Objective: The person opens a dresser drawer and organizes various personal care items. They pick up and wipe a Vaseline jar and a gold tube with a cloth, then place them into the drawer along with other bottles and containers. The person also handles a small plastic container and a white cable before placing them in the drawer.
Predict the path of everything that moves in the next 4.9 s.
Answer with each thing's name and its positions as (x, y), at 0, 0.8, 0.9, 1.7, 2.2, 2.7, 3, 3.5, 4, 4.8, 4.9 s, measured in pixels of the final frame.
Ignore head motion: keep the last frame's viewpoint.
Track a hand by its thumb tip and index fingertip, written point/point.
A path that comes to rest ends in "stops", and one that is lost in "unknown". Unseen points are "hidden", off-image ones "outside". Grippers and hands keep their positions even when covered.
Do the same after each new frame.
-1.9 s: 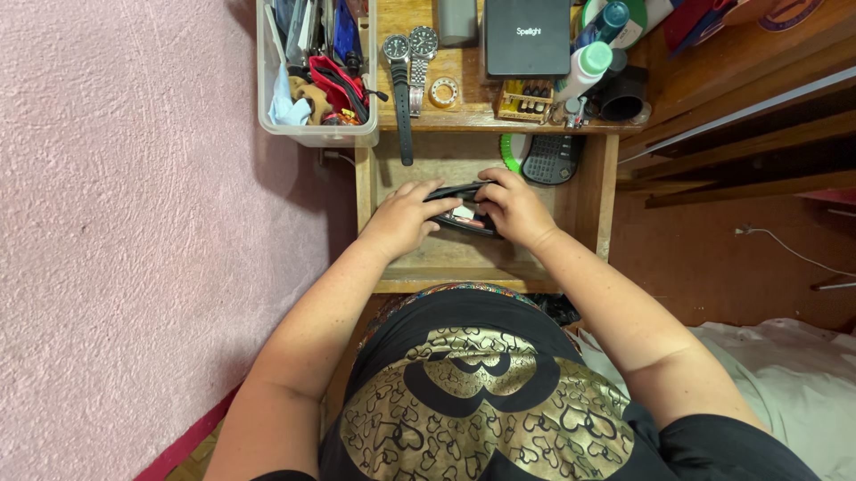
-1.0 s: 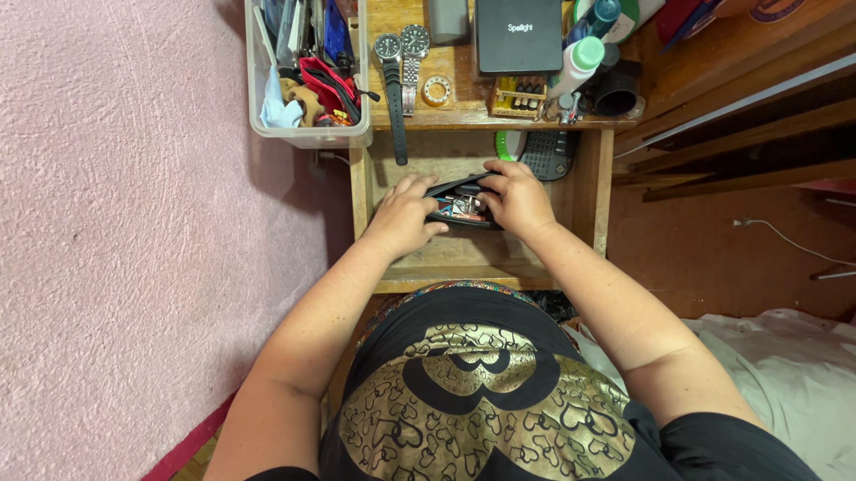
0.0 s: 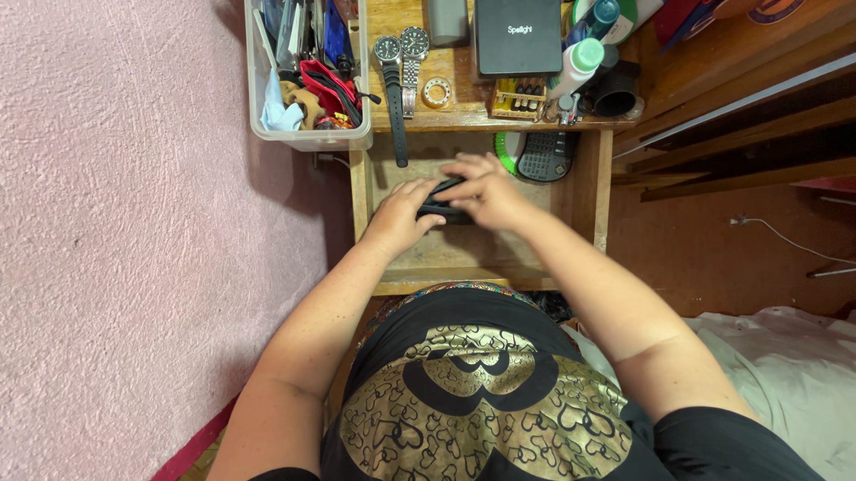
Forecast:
black zippered pouch with clear window: (447, 202) (458, 204) (459, 202) (458, 199) (451, 209) (448, 206) (461, 203) (451, 204) (453, 203) (426, 236) (422, 240)
left hand: (442, 223)/(436, 180) (446, 237)/(451, 179) (445, 226)/(450, 179) (444, 224)/(443, 185) (434, 222)/(439, 192) (422, 228)/(409, 221) (467, 207)/(457, 205) (456, 237)/(447, 176) (441, 220)/(438, 190) (433, 245)/(435, 206) (430, 246)/(434, 203)
right hand: (456, 209)/(442, 198) (474, 231)/(477, 205) (476, 228)/(485, 202) (478, 230)/(466, 200) (472, 219)/(472, 192) (484, 213)/(481, 192) (468, 213)/(455, 191) (450, 205)/(449, 192) (501, 181)/(498, 181) (474, 220)/(467, 193) (453, 230)/(447, 200)

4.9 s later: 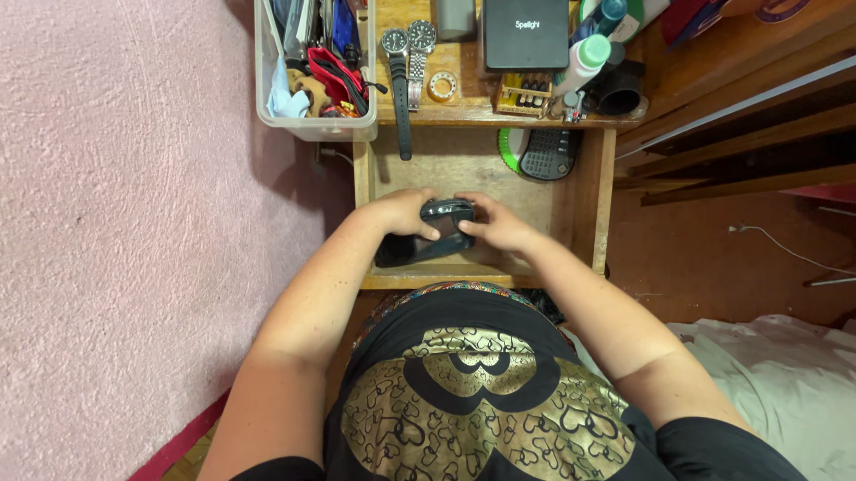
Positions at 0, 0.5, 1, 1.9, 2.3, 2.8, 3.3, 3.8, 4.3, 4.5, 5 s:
black zippered pouch with clear window: (427, 234) (431, 239) (431, 231) (445, 218) stops
black square Spotlight box: (526, 27) (526, 27) (526, 27) (526, 27) (526, 27) (529, 23) (464, 135) (519, 195) (513, 216) stops
left hand: (435, 239)/(439, 197) (420, 260)/(437, 206) (422, 260)/(438, 200) (443, 239)/(451, 180) (437, 244)/(446, 184) (451, 201)/(451, 165) (439, 132)/(454, 130) (463, 198)/(455, 178) (438, 229)/(442, 189) (448, 225)/(452, 188) (491, 75)/outside
right hand: (458, 224)/(452, 194) (473, 257)/(466, 215) (488, 271)/(491, 242) (533, 267)/(512, 241) (532, 266)/(505, 239) (508, 70)/outside (471, 184)/(447, 150) (536, 194)/(543, 159) (525, 216)/(531, 187) (517, 218)/(525, 188) (518, 135)/(535, 89)

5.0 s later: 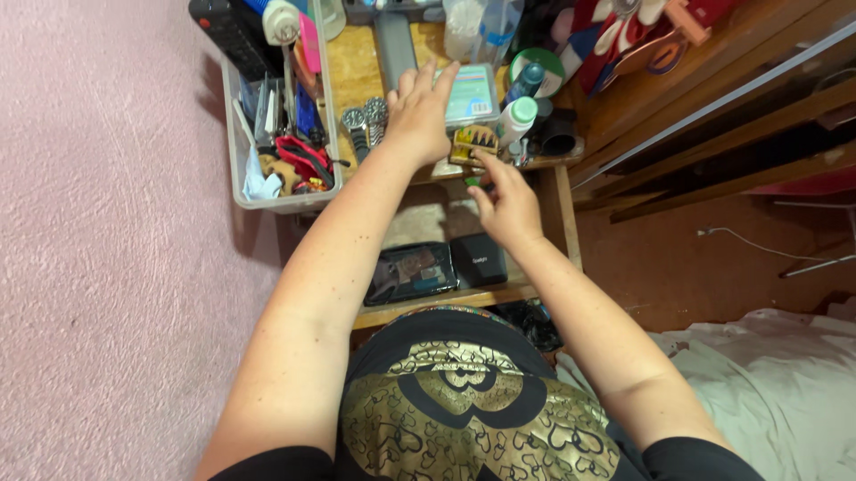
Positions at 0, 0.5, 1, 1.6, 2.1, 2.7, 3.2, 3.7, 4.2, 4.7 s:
clear plastic box with green label: (467, 94) (461, 98) (444, 85) (458, 77) (458, 87) stops
white bottle with mint green cap: (516, 119) (516, 119) (516, 119) (516, 119) (516, 119) (508, 117) (520, 148) (524, 272) (489, 238) (426, 136)
left hand: (437, 141)/(453, 64) (441, 132)/(453, 66) (429, 126)/(418, 65) (443, 115)/(441, 63) (448, 180)/(445, 148) (402, 225)/(400, 207) (388, 246)/(387, 233) (423, 277)/(425, 266) (445, 266)/(449, 247) (441, 202)/(421, 156)
right hand: (471, 191)/(478, 150) (468, 171)/(475, 144) (463, 154)/(470, 136) (465, 160)/(470, 134) (472, 167)/(476, 138) (509, 126)/(516, 82) (521, 157)/(532, 127) (524, 287)/(525, 264) (497, 248)/(496, 224) (434, 153)/(426, 118)

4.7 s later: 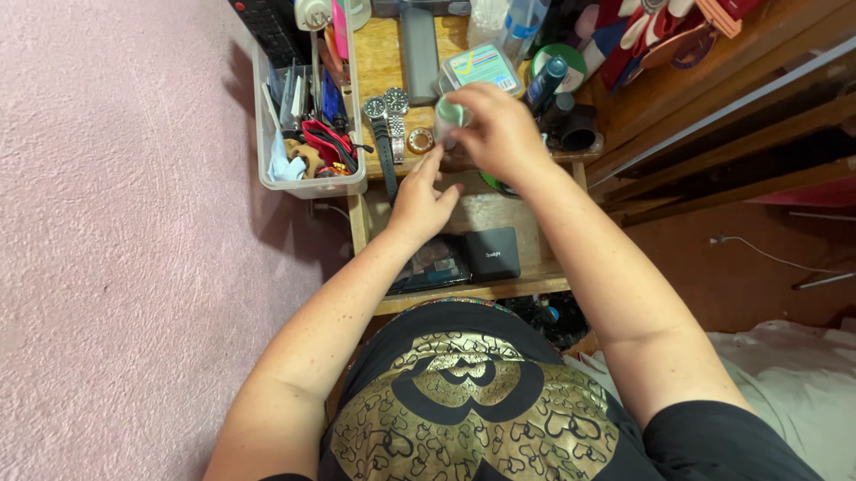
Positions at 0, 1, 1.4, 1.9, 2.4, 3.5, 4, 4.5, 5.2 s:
dark teal bottle: (546, 81) (546, 81) (546, 81) (550, 74) (540, 55) (371, 45) stops
long gray case: (420, 55) (420, 55) (420, 55) (420, 55) (420, 55) (414, 41) outside (460, 172) (444, 201)
left hand: (458, 188)/(441, 141) (425, 202)/(424, 176) (382, 168)/(385, 149) (376, 166)/(383, 158) (418, 179)/(425, 159) (429, 156)/(410, 112) (426, 153)/(412, 116) (430, 175)/(417, 138) (419, 263)/(412, 243)
right hand: (456, 134)/(450, 99) (427, 179)/(413, 134) (429, 186)/(422, 158) (553, 86)/(570, 52) (532, 73)/(544, 33) (409, 51)/outside outside (474, 162)/(452, 152) (467, 214)/(465, 195)

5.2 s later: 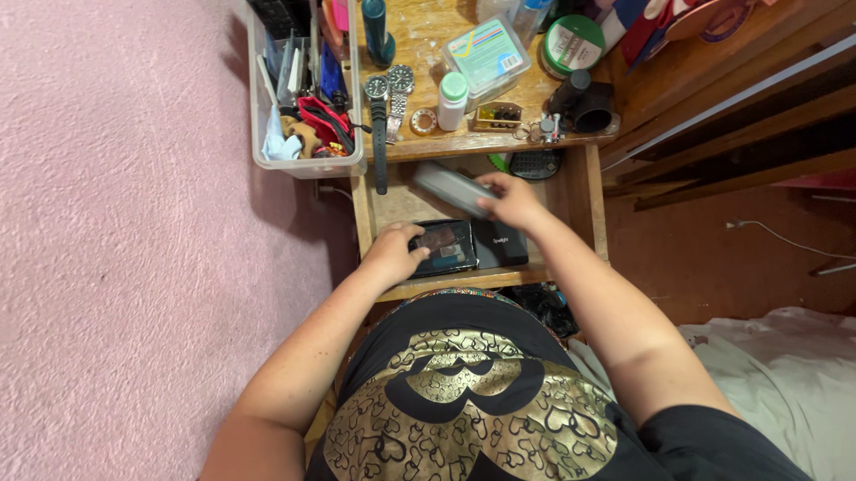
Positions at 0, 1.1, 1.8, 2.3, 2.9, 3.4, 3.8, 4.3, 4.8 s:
long gray case: (456, 190) (392, 181) stops
small silver metal keychain: (544, 127) (544, 127) (544, 127) (556, 121) (499, 189) (449, 165) (347, 91) hidden hidden
left hand: (427, 252)/(421, 231) (430, 263)/(430, 229) (453, 238)/(442, 218) (460, 235)/(450, 214) (485, 193)/(489, 176) (433, 178)/(433, 164) (345, 125)/(345, 111) (345, 128)/(341, 120) (362, 118)/(355, 95)
right hand: (479, 201)/(478, 182) (503, 248)/(505, 234) (533, 278)/(503, 258) (538, 138)/(552, 110) (503, 197)/(496, 177) (462, 171)/(457, 149) (360, 80)/(351, 52) (347, 108)/(337, 95) (439, 130)/(432, 116)

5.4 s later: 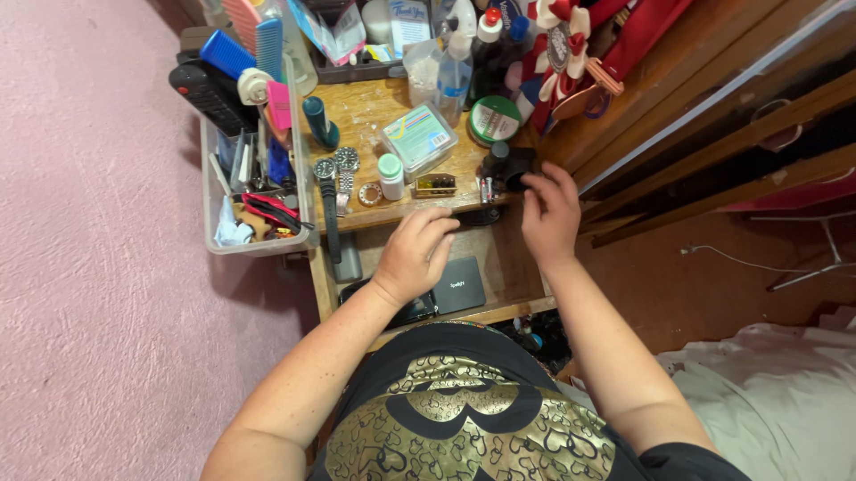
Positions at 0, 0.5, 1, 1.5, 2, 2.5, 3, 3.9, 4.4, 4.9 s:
black hair dryer nozzle: (520, 171) (540, 190) (478, 262) (484, 277) (426, 252) (389, 253) (381, 249) stops
small black bottle: (495, 159) (495, 159) (495, 159) (495, 159) (495, 159) (495, 159) (495, 159) (424, 231) (420, 250) (406, 252)
left hand: (449, 239)/(453, 224) (454, 253)/(457, 240) (464, 271)/(461, 255) (467, 285)/(461, 272) (393, 265)/(386, 257) (378, 285)/(376, 267) (404, 281)/(399, 257) (399, 294)/(391, 268) stops
right hand: (529, 193)/(528, 179) (547, 203)/(554, 188) (495, 253)/(496, 235) (499, 248)/(481, 256) (426, 269)/(439, 243) (401, 264)/(410, 244) (503, 182)/(509, 168) (429, 231)/(433, 225) (429, 233)/(429, 228) (413, 252)/(406, 230)

